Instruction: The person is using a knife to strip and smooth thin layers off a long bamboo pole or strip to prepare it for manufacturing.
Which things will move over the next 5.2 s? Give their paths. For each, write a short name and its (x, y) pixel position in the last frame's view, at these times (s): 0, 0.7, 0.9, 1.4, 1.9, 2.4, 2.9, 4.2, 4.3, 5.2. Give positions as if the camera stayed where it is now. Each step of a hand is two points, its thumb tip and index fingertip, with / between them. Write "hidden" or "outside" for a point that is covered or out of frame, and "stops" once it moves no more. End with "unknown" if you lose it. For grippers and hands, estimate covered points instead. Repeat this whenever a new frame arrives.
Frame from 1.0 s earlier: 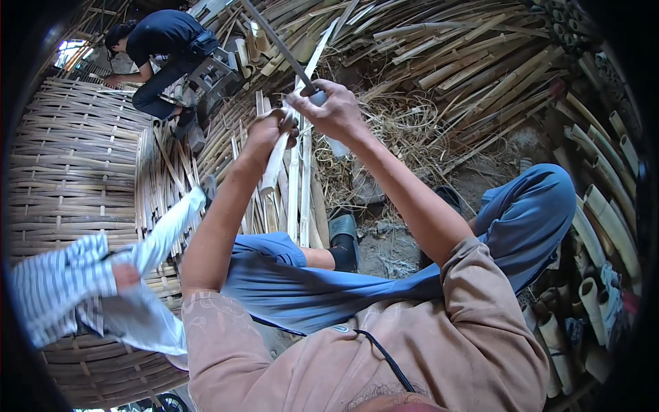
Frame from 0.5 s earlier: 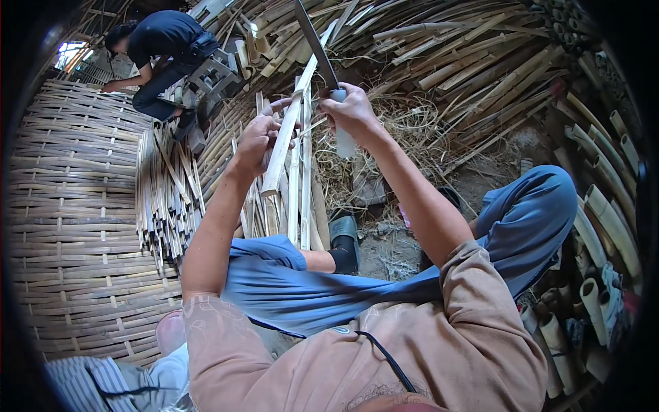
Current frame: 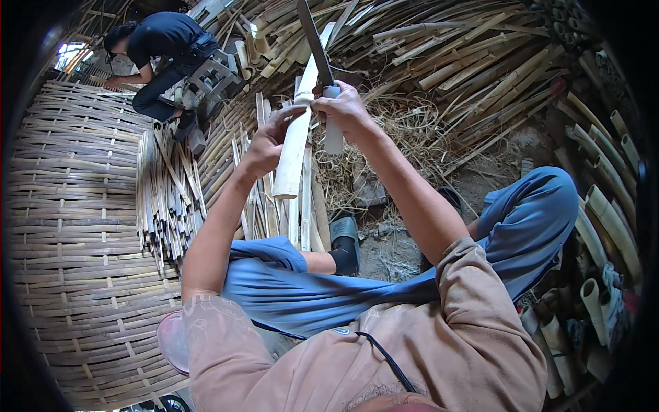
long split bamboo strip: (304, 100) (171, 96) (184, 93) (207, 104) (160, 108) (195, 105) (197, 110) (192, 114) (193, 113) (186, 116)
long knife with pale handle: (323, 68) (401, 66) (314, 71) (308, 131) (345, 159) (319, 118) (291, 127) (309, 125) (315, 121) (291, 115)
left hand: (302, 136)/(305, 108) (122, 91)/(125, 88) (136, 73)/(152, 67) (149, 71)/(161, 88) (109, 93)/(122, 110) (106, 95)/(111, 112) (103, 103)/(112, 120) (101, 118)/(109, 134) (103, 115)/(110, 133) (104, 112)/(110, 128)
right hand: (311, 102)/(314, 94) (397, 92)/(401, 87) (321, 99)/(329, 92) (318, 149)/(323, 157) (349, 165)/(359, 169) (329, 148)/(332, 152) (321, 158)/(321, 156) (311, 147)/(317, 151) (315, 146)/(320, 150) (318, 136)/(319, 136)

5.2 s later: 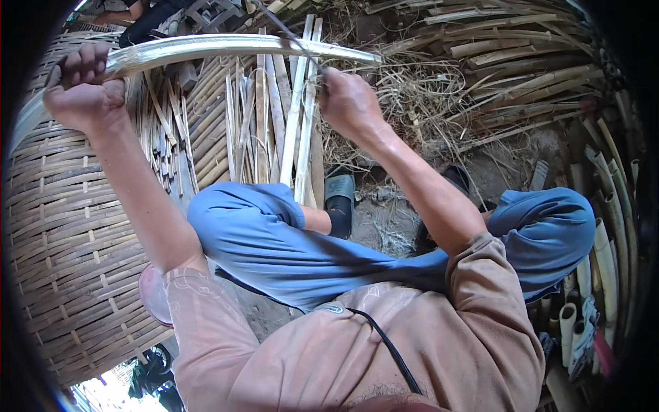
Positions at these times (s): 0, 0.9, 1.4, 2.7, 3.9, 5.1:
long split bamboo strip: (170, 49) (181, 54) (183, 59) (171, 51) (165, 47) (254, 93)
long knife with pale handle: (307, 56) (331, 66) (378, 79) (364, 74) (302, 59) (431, 7)
left hand: (65, 61)/(71, 79) (70, 68)/(72, 87) (69, 69)/(71, 88) (56, 70)/(60, 84) (38, 110)/(66, 72) (208, 225)/(212, 222)
right hand: (336, 85)/(337, 85) (366, 96)/(362, 100) (387, 106)/(385, 107) (376, 99)/(377, 98) (332, 103)/(334, 106) (445, 24)/(458, 32)

